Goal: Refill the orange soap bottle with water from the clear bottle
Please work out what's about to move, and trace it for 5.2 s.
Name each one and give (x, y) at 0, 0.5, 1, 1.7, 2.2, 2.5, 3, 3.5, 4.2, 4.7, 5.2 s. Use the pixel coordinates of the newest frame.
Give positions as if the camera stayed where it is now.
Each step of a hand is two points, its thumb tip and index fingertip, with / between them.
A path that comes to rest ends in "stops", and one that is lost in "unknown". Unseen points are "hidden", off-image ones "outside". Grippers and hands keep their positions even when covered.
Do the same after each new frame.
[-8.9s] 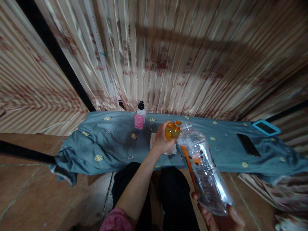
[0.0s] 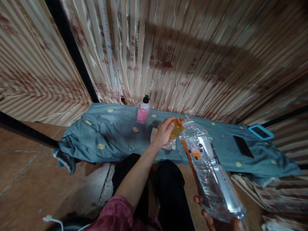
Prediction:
left hand: (173, 123)/(177, 120) (173, 123)/(177, 120) (173, 123)/(176, 120) (182, 129)/(176, 119) (177, 123)/(176, 120) (171, 119)/(176, 119) (179, 126)/(176, 119) (179, 125)/(177, 119) (179, 129)/(177, 119) (179, 136)/(177, 120) (178, 132)/(176, 117)

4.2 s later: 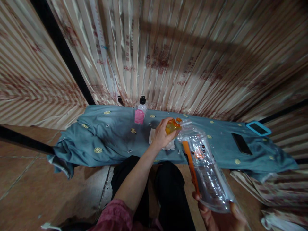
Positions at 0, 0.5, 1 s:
left hand: (177, 130)/(174, 120) (177, 137)/(174, 121) (177, 133)/(173, 118)

